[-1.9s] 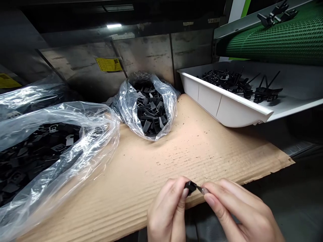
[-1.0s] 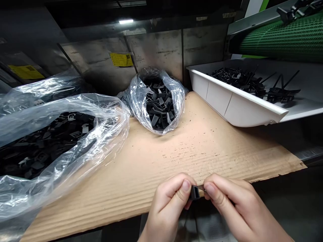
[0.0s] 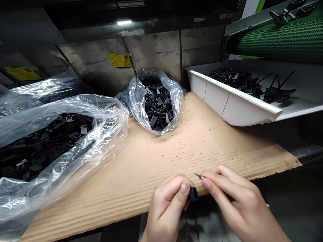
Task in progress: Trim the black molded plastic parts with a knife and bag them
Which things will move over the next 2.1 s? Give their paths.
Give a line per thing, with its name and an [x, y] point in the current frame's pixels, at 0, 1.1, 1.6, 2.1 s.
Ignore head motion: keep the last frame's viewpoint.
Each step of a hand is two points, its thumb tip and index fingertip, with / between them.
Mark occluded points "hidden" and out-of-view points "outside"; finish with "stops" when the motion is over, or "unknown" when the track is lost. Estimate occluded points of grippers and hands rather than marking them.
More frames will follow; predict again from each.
small black plastic part: [193, 194] [189, 179] stops
left hand: [190, 177]/[193, 208] [190, 178]/[203, 181] [189, 181]/[202, 180] [188, 181]/[200, 178]
right hand: [208, 182]/[200, 189] [206, 187]/[200, 199] [206, 188]/[204, 208] [202, 187]/[202, 208]

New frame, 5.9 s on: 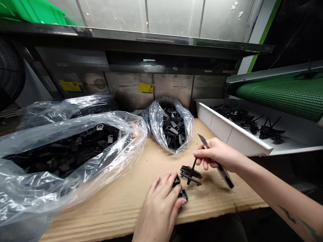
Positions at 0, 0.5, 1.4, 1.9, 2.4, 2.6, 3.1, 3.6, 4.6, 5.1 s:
metal utility knife: [216, 161] [250, 147] [217, 198] [223, 190] [211, 202] [226, 203] [220, 195] [215, 195] [212, 203] [224, 198]
black plastic runner with stem: [192, 171] [215, 152] [236, 165] stops
black plastic latch body: [182, 195] [178, 194] [202, 191] [204, 194] [202, 193] [203, 192] [201, 190] [202, 193] [205, 198] [206, 196]
left hand: [179, 198]/[183, 186] [176, 195]/[180, 186] [201, 196]/[209, 188] [202, 200]/[211, 187] [199, 199]/[208, 185] [203, 196]/[210, 186] [202, 192]/[199, 175] [204, 197]/[211, 192] [203, 199]/[216, 196] [205, 200]/[214, 194]
right hand: [188, 158]/[188, 161] [223, 147]/[222, 151] [224, 204]/[210, 194] [226, 197]/[215, 189] [214, 203]/[214, 222] [221, 204]/[218, 214] [225, 204]/[218, 194] [223, 205]/[216, 194] [217, 208]/[215, 222] [223, 206]/[214, 211]

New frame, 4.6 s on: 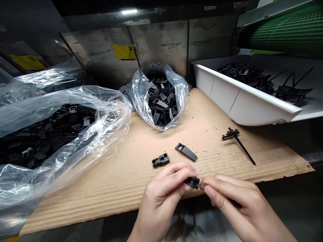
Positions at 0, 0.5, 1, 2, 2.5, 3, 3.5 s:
metal utility knife: [201, 185] [216, 179] [207, 185] [208, 185] [216, 184] [225, 182] [207, 187]
black plastic latch body: [192, 182] [193, 180] [193, 181] [200, 188] [199, 184] [196, 183] [193, 185]
left hand: [190, 182]/[205, 182] [192, 183]/[203, 178] [195, 183]/[202, 183] [190, 188]/[208, 184] [191, 186]/[209, 182] [195, 191]/[204, 177] [186, 178]/[198, 186]
right hand: [206, 190]/[202, 205] [214, 190]/[203, 192] [213, 193]/[199, 180] [217, 188]/[208, 200] [215, 204]/[214, 225] [211, 182]/[208, 185] [213, 193]/[202, 187]

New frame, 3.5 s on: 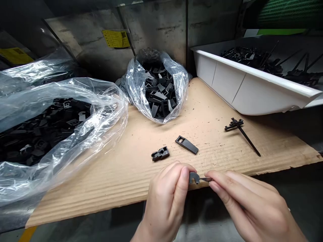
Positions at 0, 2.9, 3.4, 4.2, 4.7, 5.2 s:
metal utility knife: [208, 179] hidden hidden [223, 172] [201, 176] [224, 184]
black plastic latch body: [160, 154] [165, 154] [191, 171] [190, 176] [192, 176] [192, 170]
left hand: [186, 171]/[199, 180] [168, 159]/[175, 151] [194, 175]/[196, 167] [193, 181]/[198, 173] [192, 181]/[201, 170] [193, 177]/[198, 165]

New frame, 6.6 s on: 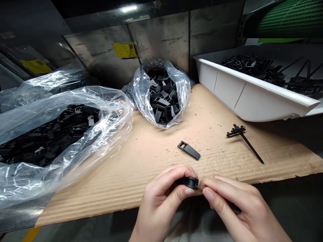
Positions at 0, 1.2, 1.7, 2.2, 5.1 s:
metal utility knife: [201, 188] [210, 190] [208, 186] [222, 178] [244, 196]
flat black plastic lever with square hole: [189, 150] [189, 150] [189, 150] [189, 150] [201, 187]
left hand: [193, 184]/[198, 184] [195, 183]/[203, 185] [197, 184]/[206, 189] [193, 187]/[205, 182] [212, 194]/[199, 163]
right hand: [207, 192]/[197, 200] [211, 199]/[198, 185] [211, 193]/[203, 180] [225, 188]/[212, 181] [216, 188]/[209, 187]

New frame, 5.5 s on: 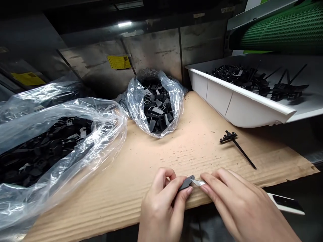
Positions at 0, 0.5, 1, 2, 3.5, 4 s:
metal utility knife: [201, 184] [200, 184] [199, 182] [205, 157] [196, 200] [222, 199]
flat black plastic lever with square hole: [186, 184] [188, 185] [189, 185] [176, 180] [185, 191] [187, 196]
left hand: [183, 188]/[189, 186] [184, 189]/[191, 189] [183, 191]/[190, 185] [171, 181]/[181, 167] [179, 184]/[180, 187] [180, 191]/[179, 191]
right hand: [212, 190]/[202, 186] [212, 191]/[204, 192] [209, 186]/[204, 191] [209, 163]/[200, 155] [215, 206]/[198, 195] [213, 211]/[204, 204]

